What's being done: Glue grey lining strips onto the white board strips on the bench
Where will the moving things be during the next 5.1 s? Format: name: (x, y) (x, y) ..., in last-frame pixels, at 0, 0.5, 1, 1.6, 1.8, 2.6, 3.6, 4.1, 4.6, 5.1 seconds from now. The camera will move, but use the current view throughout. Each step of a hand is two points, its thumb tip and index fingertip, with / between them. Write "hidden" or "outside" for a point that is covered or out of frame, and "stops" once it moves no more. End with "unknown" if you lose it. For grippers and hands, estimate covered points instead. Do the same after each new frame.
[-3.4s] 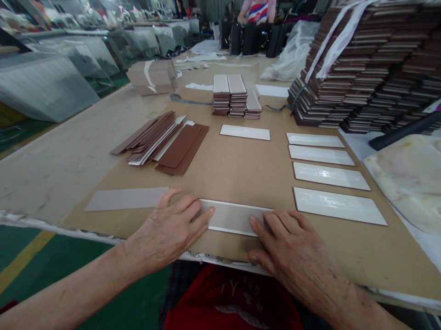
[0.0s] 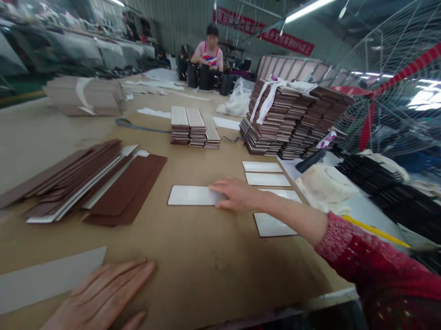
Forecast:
white board strip: (198, 195) (192, 274) (195, 284) (195, 284) (195, 284) (198, 267) (199, 264) stops
grey lining strip: (47, 280) outside (13, 302) (167, 329) (189, 275) (199, 263) (199, 261) stops
right hand: (218, 205)/(209, 190) (236, 269)/(223, 240) (253, 283)/(234, 265) outside/(189, 314) (240, 283)/(226, 261) (240, 266)/(228, 246) (237, 263)/(224, 248) (238, 263)/(224, 249) (239, 263)/(224, 250) (235, 273)/(225, 255)

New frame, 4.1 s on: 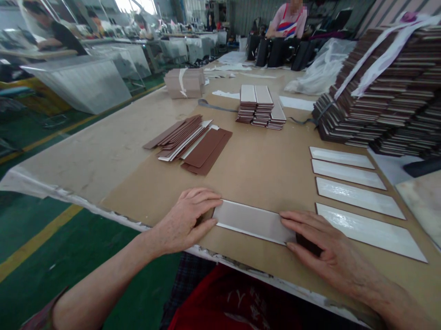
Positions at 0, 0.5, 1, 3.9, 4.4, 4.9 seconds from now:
white board strip: (253, 223) (253, 223) (252, 223) (278, 107) stops
grey lining strip: (253, 221) (253, 221) (251, 221) (278, 106) stops
right hand: (294, 240)/(281, 222) (296, 241)/(280, 223) (291, 246)/(281, 228) (273, 122)/(279, 117) (275, 113)/(279, 110) outside/(440, 204)

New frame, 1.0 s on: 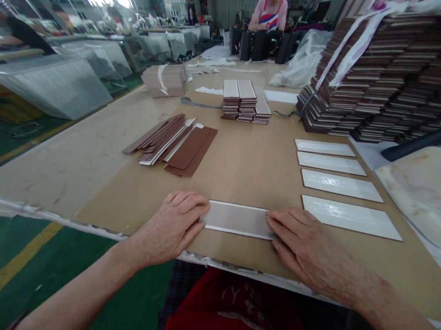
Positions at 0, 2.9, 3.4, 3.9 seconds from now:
white board strip: (238, 221) (261, 100) stops
grey lining strip: (238, 219) (261, 99) stops
right hand: (277, 241)/(267, 223) (258, 116)/(263, 111) (258, 107)/(263, 104) (432, 200)/(411, 186)

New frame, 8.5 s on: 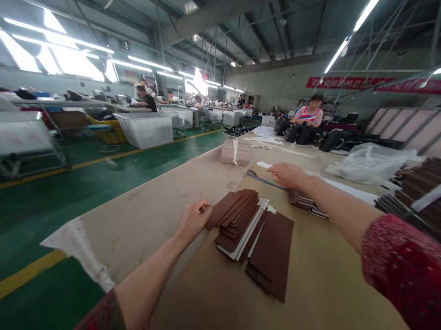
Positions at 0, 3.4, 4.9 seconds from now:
small stack of grey lining strips: hidden (248, 153) (239, 139)
left hand: (211, 207)/(212, 210) (219, 183)/(221, 185) (251, 134)/(243, 141)
right hand: (270, 176)/(266, 175) (255, 154)/(258, 152) (246, 156)/(252, 152)

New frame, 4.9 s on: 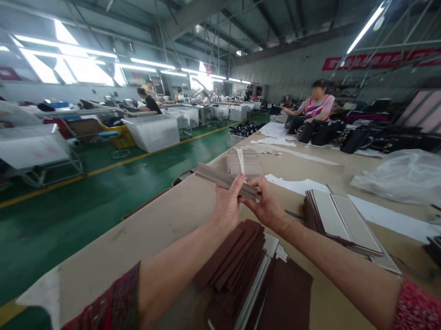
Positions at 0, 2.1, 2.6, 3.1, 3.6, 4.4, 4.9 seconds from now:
small stack of grey lining strips: (228, 182) outside outside stops
left hand: (245, 174)/(236, 177) outside outside unknown

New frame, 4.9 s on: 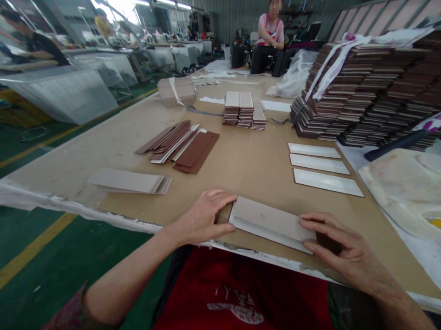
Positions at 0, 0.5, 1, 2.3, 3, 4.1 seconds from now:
left hand: (234, 228)/(239, 199) (236, 229)/(239, 198) (234, 224)/(239, 199) (235, 223)/(241, 207) (235, 223)/(241, 208) (241, 235)/(249, 218)
right hand: (309, 242)/(301, 225) (306, 245)/(298, 227) (304, 245)/(296, 228) (305, 246)/(297, 231) (306, 247)/(296, 233) (296, 262)/(292, 231)

